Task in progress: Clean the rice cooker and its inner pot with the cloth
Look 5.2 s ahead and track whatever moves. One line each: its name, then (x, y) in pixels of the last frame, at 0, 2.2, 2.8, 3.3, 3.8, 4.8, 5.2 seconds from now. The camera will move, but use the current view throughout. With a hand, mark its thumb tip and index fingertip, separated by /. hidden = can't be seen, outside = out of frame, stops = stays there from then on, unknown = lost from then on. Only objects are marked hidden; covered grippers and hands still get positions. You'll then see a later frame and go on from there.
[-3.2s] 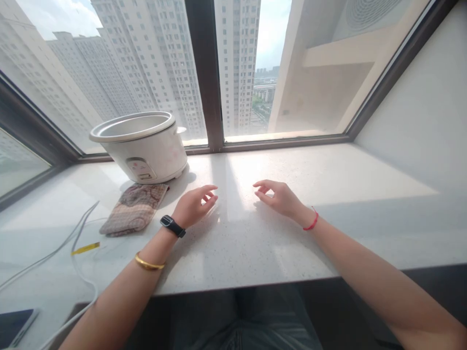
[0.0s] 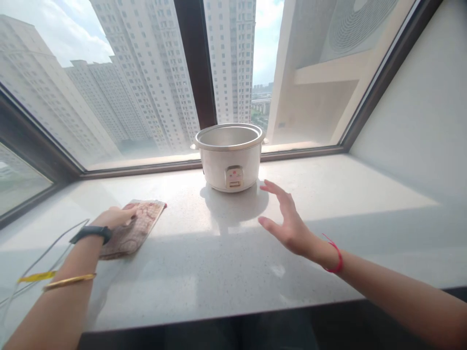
metal inner pot: (229, 137) (232, 121) (143, 151) (180, 204) (201, 208) (213, 210) (215, 219)
brown patterned cloth: hidden (256, 214) (254, 212) (260, 234) (251, 191) (210, 232) (258, 205)
right hand: (260, 213)/(263, 180) (249, 217)/(256, 213) (248, 221)/(257, 214) (272, 247)/(251, 221) (256, 211)/(249, 185) (204, 239)/(211, 238) (241, 221)/(230, 210)

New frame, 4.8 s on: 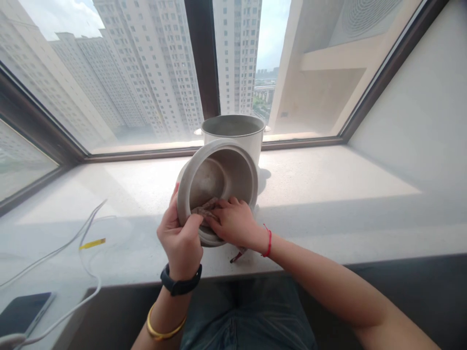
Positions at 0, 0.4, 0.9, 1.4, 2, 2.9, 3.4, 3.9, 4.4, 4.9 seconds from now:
metal inner pot: (218, 188) (222, 193) (217, 197) (218, 194) (223, 196) (218, 195) (223, 195) (229, 192) (235, 190) (227, 193)
brown patterned cloth: (212, 214) (256, 190) (228, 216) (251, 202) (248, 211) (236, 213) (241, 213) (242, 212) (251, 208) (245, 210)
left hand: (199, 213)/(187, 188) (198, 204)/(195, 177) (190, 197)/(191, 167) (189, 180)/(201, 151) (202, 168)/(211, 150) (203, 217)/(184, 203) (195, 197)/(181, 175) (217, 223)/(199, 214) (210, 216)/(178, 192) (214, 222)/(195, 214)
right hand: (208, 216)/(213, 217) (242, 202)/(232, 193) (233, 249)/(216, 218) (250, 223)/(235, 217) (249, 236)/(235, 222) (223, 259)/(225, 221) (241, 244)/(227, 219) (236, 245)/(231, 217) (249, 237)/(233, 218) (246, 234)/(229, 216)

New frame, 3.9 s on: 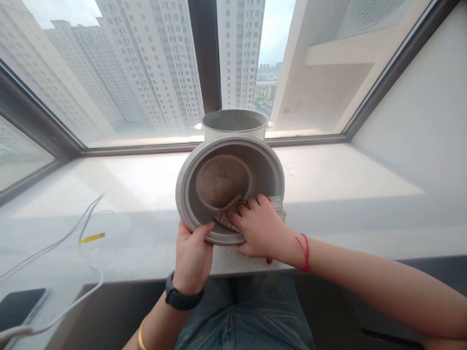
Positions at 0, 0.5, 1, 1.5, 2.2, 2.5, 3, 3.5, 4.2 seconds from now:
metal inner pot: (230, 190) (236, 187) (228, 190) (226, 193) (239, 199) (245, 196) (245, 190) (246, 184) (213, 176)
brown patterned cloth: (242, 210) (252, 206) (245, 208) (268, 194) (278, 159) (256, 180) (266, 173) (238, 226) (274, 180)
left hand: (217, 221)/(199, 211) (211, 214)/(177, 188) (214, 220)/(195, 211) (196, 213)/(193, 185) (200, 214)/(201, 185) (206, 217)/(201, 192) (212, 220)/(201, 200) (221, 215)/(207, 200) (192, 207)/(174, 189)
right hand: (236, 243)/(231, 214) (250, 235)/(233, 216) (246, 232)/(230, 213) (253, 210)/(243, 205) (250, 186)/(232, 188) (227, 192)/(223, 189) (240, 166)/(234, 162) (220, 204)/(211, 201) (270, 208)/(268, 182)

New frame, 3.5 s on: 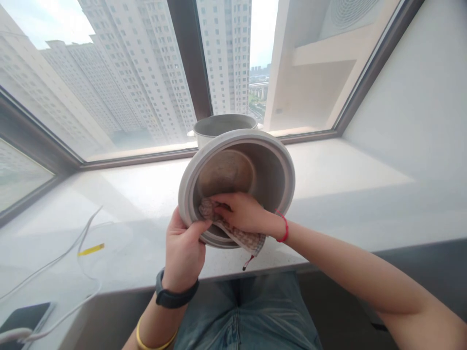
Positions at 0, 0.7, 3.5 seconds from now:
metal inner pot: (236, 187) (204, 181) (224, 198)
brown patterned cloth: (233, 227) (262, 181) (282, 192)
left hand: (214, 218)/(200, 205) (185, 212)/(167, 196) (177, 211)/(186, 214)
right hand: (214, 208)/(206, 206) (261, 208)/(255, 183) (264, 161)/(259, 172)

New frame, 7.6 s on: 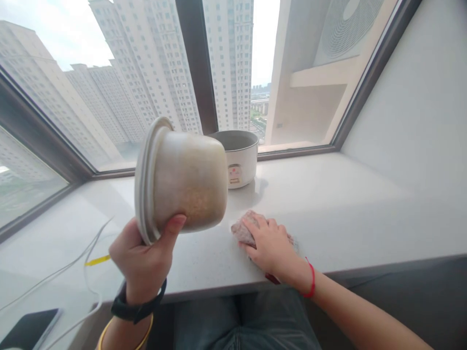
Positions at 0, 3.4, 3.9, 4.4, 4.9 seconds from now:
white rice cooker body: (237, 158) hidden (224, 183) (232, 180) (226, 181)
metal inner pot: (182, 181) (300, 157) stops
brown patterned cloth: (252, 231) (272, 212) (245, 190) (247, 188) (249, 185)
right hand: (240, 245)/(239, 222) (275, 222)/(269, 200) (242, 206)/(240, 204) unknown

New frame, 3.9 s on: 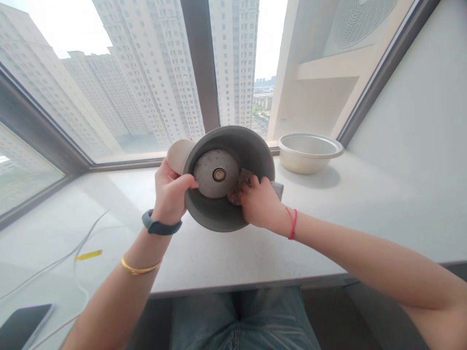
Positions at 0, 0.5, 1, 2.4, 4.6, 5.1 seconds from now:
brown patterned cloth: (248, 187) (250, 184) (252, 181) (256, 169) (253, 196) (234, 209)
left hand: (199, 180)/(195, 145) (209, 183)/(205, 146) (205, 174)/(200, 154) (216, 214)/(210, 203) (209, 203)/(211, 197) (199, 197)/(189, 177)

